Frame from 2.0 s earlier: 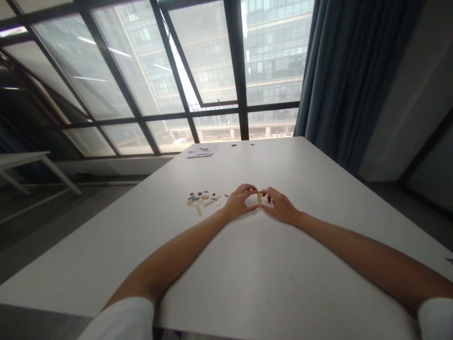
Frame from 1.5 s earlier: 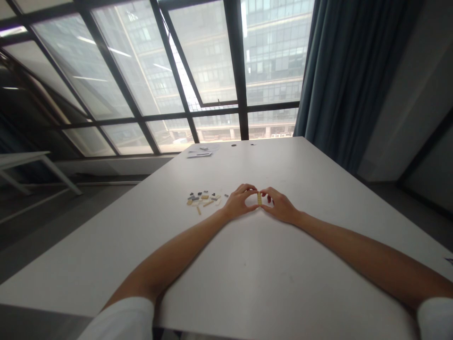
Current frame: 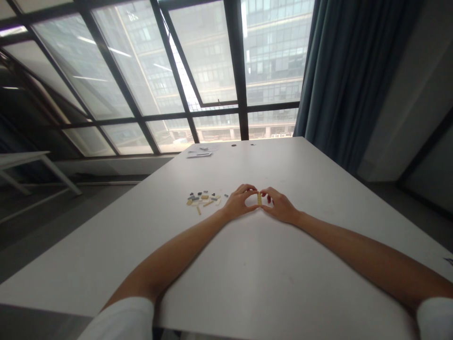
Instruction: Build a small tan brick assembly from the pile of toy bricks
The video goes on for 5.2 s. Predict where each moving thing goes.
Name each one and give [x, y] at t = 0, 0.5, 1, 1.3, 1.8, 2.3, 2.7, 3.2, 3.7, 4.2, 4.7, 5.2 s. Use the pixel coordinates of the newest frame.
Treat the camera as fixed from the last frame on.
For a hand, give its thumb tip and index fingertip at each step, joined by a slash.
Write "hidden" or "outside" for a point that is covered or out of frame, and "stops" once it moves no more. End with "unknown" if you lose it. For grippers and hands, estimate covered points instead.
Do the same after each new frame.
right hand: [262, 205]/[261, 196] [262, 205]/[260, 196] [262, 205]/[261, 196] [262, 205]/[261, 196] [262, 205]/[260, 196] [262, 206]/[260, 196] [262, 207]/[259, 200] [265, 202]/[259, 203] [265, 204]/[259, 205] [265, 203]/[260, 204] stops

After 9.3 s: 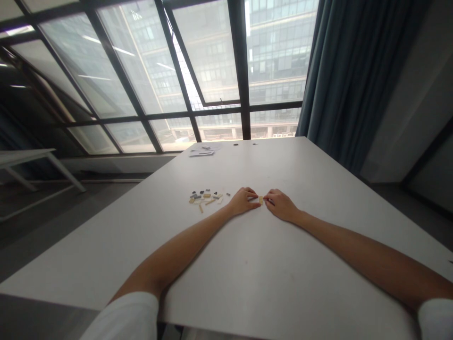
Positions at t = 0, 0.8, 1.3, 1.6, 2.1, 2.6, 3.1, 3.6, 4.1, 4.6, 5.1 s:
left hand: [260, 205]/[260, 198] [261, 205]/[259, 198] [257, 202]/[259, 198] [258, 203]/[259, 198] [258, 203]/[260, 198] [258, 202]/[259, 198] [254, 198]/[258, 198] stops

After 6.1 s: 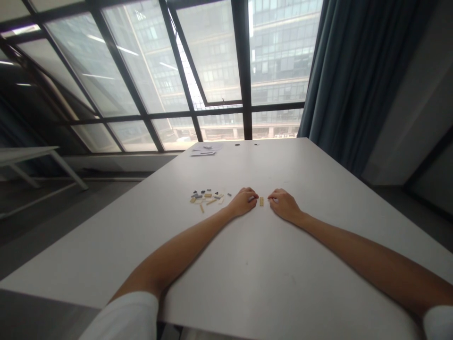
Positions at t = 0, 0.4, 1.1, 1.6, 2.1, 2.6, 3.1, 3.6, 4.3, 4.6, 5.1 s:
left hand: [256, 200]/[259, 200] [260, 206]/[261, 197] [261, 205]/[261, 197] [256, 199]/[258, 195] [253, 199]/[256, 199] [252, 199]/[256, 198] [253, 199]/[256, 198] [253, 199]/[256, 198] [253, 199]/[256, 199] [252, 197]/[255, 194] [222, 189]/[221, 186]

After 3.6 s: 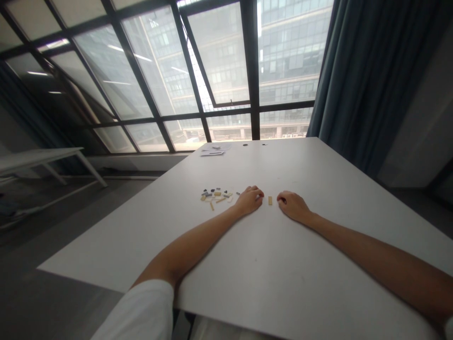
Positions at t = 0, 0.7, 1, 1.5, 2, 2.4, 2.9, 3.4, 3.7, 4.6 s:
long thin tan plate: [212, 206] [212, 206] [212, 206] [212, 206] [212, 206] [212, 207] [218, 200] [267, 196] [269, 202] [270, 203]
left hand: [261, 198]/[264, 198] [261, 198]/[264, 198] [260, 196]/[263, 193] [230, 188]/[230, 185] [216, 213]/[213, 204] [214, 211]/[212, 209] [219, 206]/[216, 199] [265, 204]/[266, 192] [269, 208]/[269, 197] [272, 210]/[270, 199]
right hand: [281, 200]/[278, 202] [281, 200]/[278, 202] [281, 200]/[278, 203] [282, 201]/[279, 203] [284, 201]/[281, 203] [284, 201]/[281, 203] [283, 201]/[280, 203] [279, 197]/[275, 194] [277, 204]/[272, 193] [274, 210]/[271, 199]

